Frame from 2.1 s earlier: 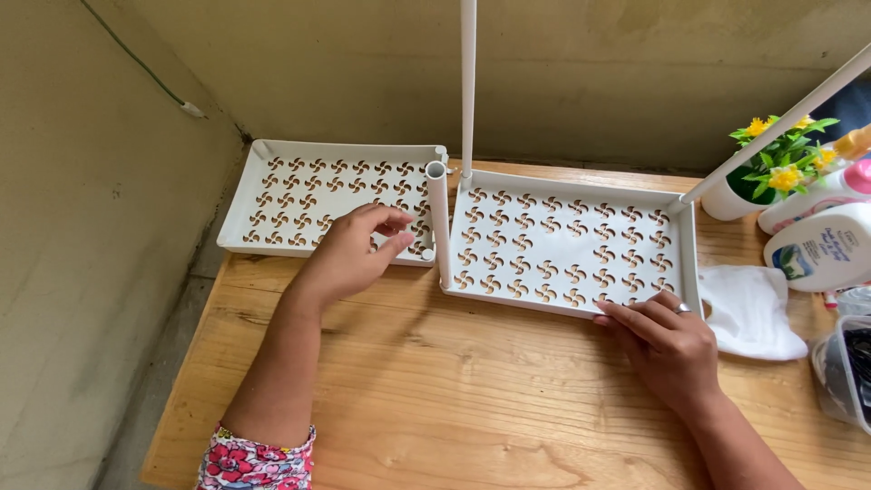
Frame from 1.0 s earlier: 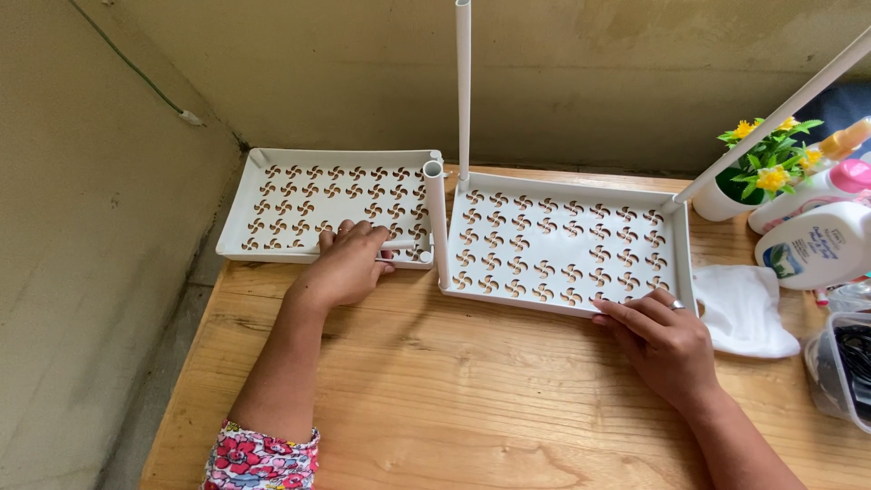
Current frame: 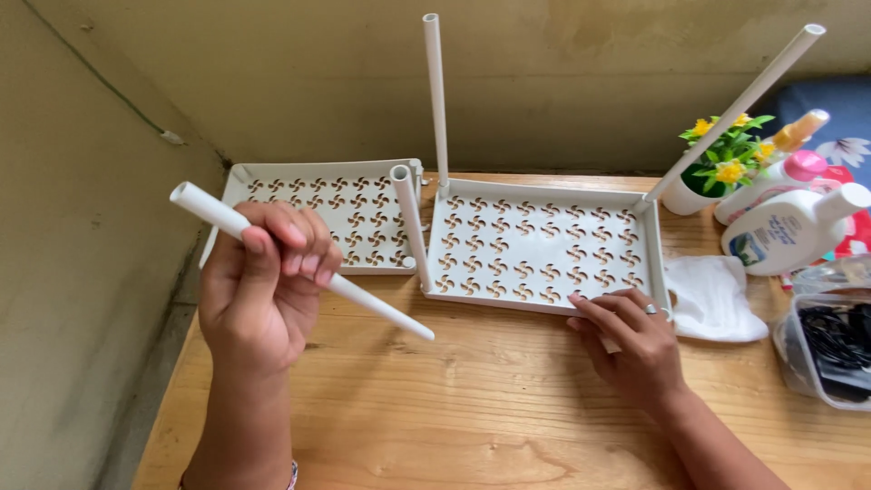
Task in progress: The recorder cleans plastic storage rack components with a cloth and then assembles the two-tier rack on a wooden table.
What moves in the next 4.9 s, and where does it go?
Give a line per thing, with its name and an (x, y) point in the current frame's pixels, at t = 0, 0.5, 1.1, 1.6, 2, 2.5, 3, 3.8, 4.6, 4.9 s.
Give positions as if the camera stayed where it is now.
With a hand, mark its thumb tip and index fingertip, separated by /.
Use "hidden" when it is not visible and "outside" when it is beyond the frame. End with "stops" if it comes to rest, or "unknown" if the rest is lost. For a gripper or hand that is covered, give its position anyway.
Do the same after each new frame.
white plastic pole: (299, 260) (536, 370) (755, 267) (834, 242) (812, 235) (800, 243) (782, 254) (762, 263) stops
left hand: (249, 236)/(293, 255) (474, 361)/(493, 364) (543, 341)/(541, 269) (515, 321)/(517, 276) (502, 308)/(512, 281) (484, 306)/(507, 284) (487, 307)/(507, 285) (511, 310)/(524, 287) (342, 284)/(333, 251) (317, 268)/(326, 256)
right hand: (573, 321)/(571, 297) (519, 415)/(518, 366) (655, 313)/(649, 298) (711, 294)/(706, 286) (696, 293)/(697, 287) (692, 296)/(694, 299) (684, 296)/(681, 304) (718, 289)/(734, 251) (652, 296)/(667, 259) (647, 291)/(652, 260)

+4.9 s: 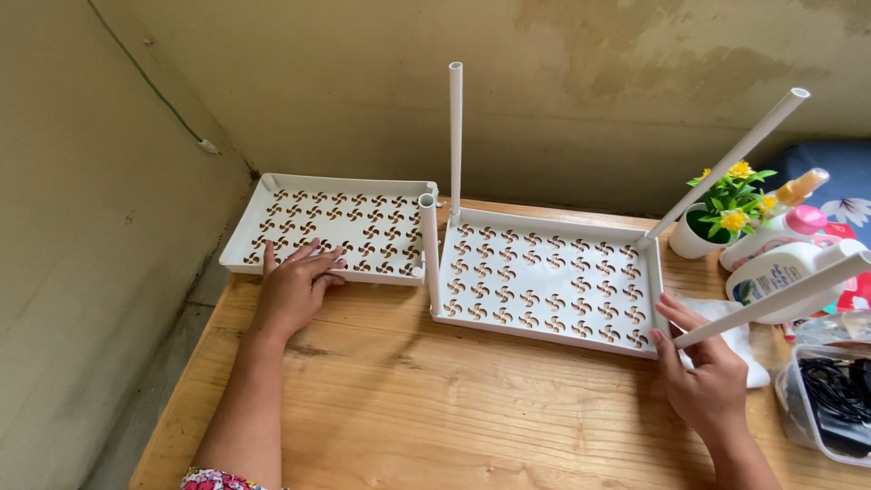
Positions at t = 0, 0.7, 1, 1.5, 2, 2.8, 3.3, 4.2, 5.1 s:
white perforated tray with hooks: (335, 229) (315, 141) (363, 48) (583, 80) (648, 127) (623, 146) (637, 148) (611, 156) (602, 158)
white perforated tray with upright poles: (547, 280) (547, 285) (552, 301) stops
left hand: (334, 280)/(344, 270) (294, 169)/(300, 155) (342, 66)/(331, 55) (578, 161)/(571, 130) (685, 224)/(669, 185) (653, 241)/(648, 215) (664, 261)/(670, 199) (401, 235)/(384, 154) (386, 234)/(382, 174)
right hand: (655, 334)/(661, 304) (646, 336)/(651, 307) (635, 356)/(658, 303) (857, 323)/outside outside (863, 271)/outside (867, 284)/outside (814, 291)/(863, 235) (830, 291)/outside

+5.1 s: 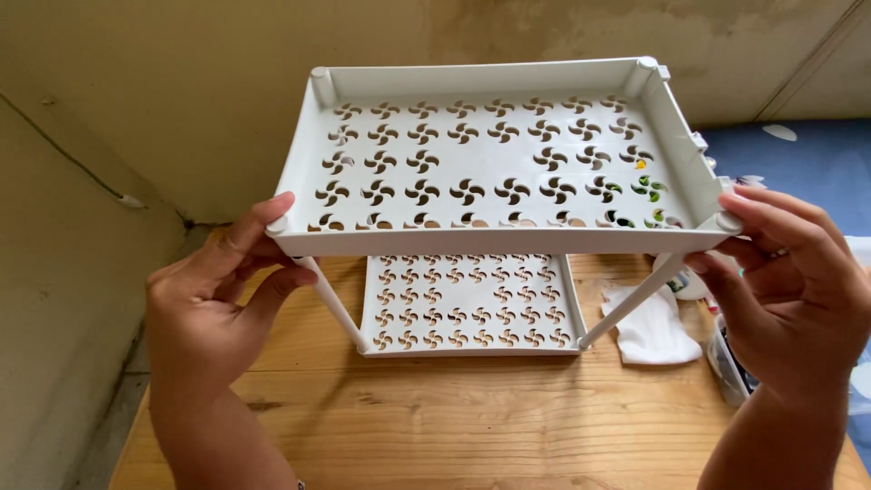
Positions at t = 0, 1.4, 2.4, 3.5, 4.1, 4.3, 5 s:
left hand: (300, 257)/(282, 199) (319, 271)/(282, 196) (255, 249)/(272, 199) (324, 89)/(347, 104) (319, 88)/(341, 111) (322, 83)/(350, 82) (332, 75)/(344, 104)
right hand: (696, 254)/(733, 198) (701, 254)/(746, 201) (777, 250)/(776, 178) (676, 60)/(651, 78) (672, 62)/(653, 79) (675, 62)/(659, 79) (671, 81)/(649, 76)

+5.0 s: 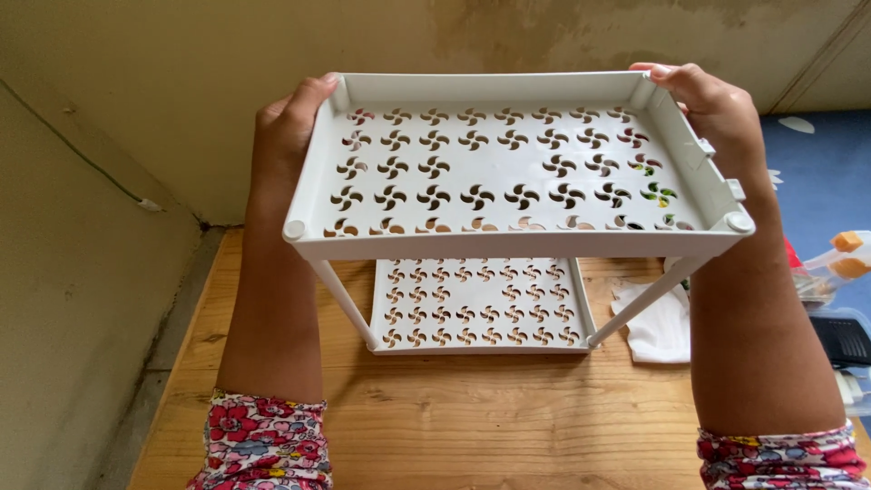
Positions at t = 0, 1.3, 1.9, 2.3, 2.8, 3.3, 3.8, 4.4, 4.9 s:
white plastic pole: (648, 295) (648, 295) (648, 295) (668, 300) (669, 298) (674, 310) (674, 310) (561, 268) (414, 212)
white perforated tray with hooks: (501, 166) (484, 157) (515, 168) (517, 173) (517, 162) (522, 177) (522, 177) (403, 170) (245, 160)
white perforated tray with upright poles: (479, 297) (479, 297) (479, 297) (493, 303) (495, 297) (496, 309) (499, 314) (425, 296) (323, 276)
left hand: (327, 81)/(341, 108) (271, 82)/(304, 122) (276, 282)/(311, 226) (315, 303)/(317, 238) (339, 269)/(323, 228) (447, 389)/(456, 363) (499, 369)/(492, 317) (421, 351)/(423, 313) (337, 321)/(334, 298)
right hand: (672, 74)/(651, 69) (776, 53)/(724, 64) (779, 268)/(751, 226) (793, 281)/(756, 243) (727, 254)/(760, 227) (631, 339)/(651, 317) (612, 347)/(613, 327) (617, 343)/(614, 320) (605, 334)/(603, 315)

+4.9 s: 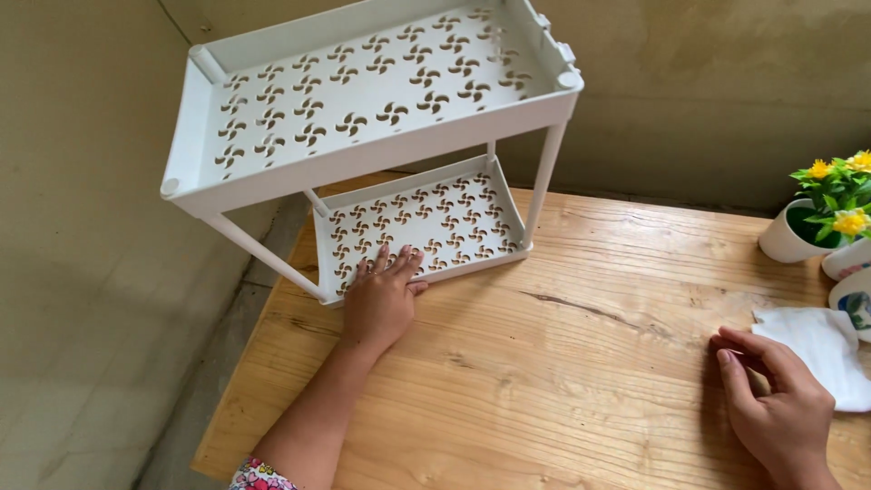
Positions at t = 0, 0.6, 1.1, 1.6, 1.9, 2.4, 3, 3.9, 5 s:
white plastic pole: (543, 177) (476, 151) (457, 142) stops
white perforated tray with hooks: (370, 98) (303, 84) (398, 58) stops
white perforated tray with upright poles: (419, 229) (375, 218) (358, 212) stops
clear spray bottle with orange nozzle: outside outside outside outside outside outside outside outside (574, 321)
white cloth: (821, 351) (821, 351) (821, 351) (821, 351) (821, 351) (821, 351) (821, 351) (821, 351) (770, 330)
left hand: (425, 276)/(424, 253) (386, 264)/(380, 239) (402, 273)/(395, 239) (476, 334)/(485, 292) (479, 340)/(489, 305) (479, 335)/(487, 302) (480, 337)/(488, 304) (539, 376)/(554, 339) (559, 366)/(561, 307)
right hand: (724, 353)/(726, 331) (708, 350)/(711, 330) (694, 346)/(701, 329) (859, 342)/outside outside outside outside (829, 331)/outside (771, 327)/(793, 315)

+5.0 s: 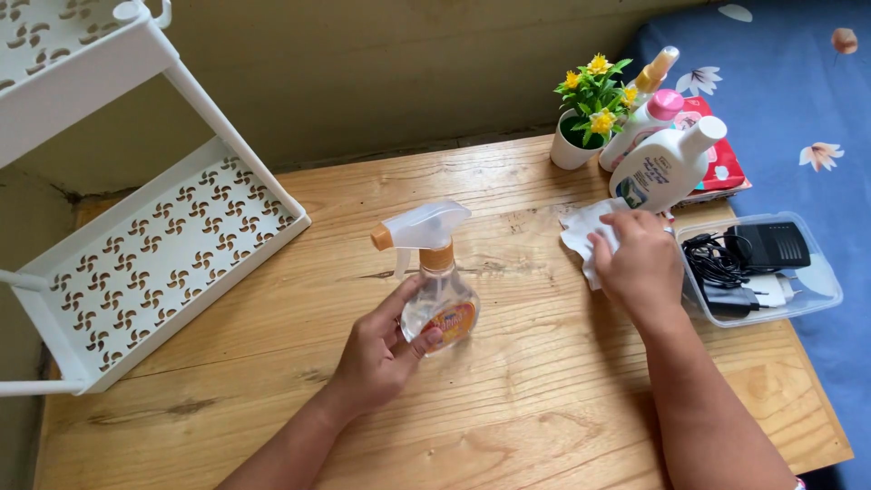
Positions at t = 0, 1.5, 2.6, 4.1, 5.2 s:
clear spray bottle with orange nozzle: (435, 289) (379, 251) stops
white cloth: (593, 237) (458, 348) (463, 352) (462, 337) (464, 336)
left hand: (437, 334)/(424, 278) (414, 331)/(413, 338) (424, 335)/(447, 317) (445, 348)/(427, 310) (415, 347)/(433, 350)
right hand: (593, 235)/(605, 219) (471, 348)/(464, 285) (483, 324)/(481, 317) (484, 301)/(495, 269) (508, 324)/(495, 328)

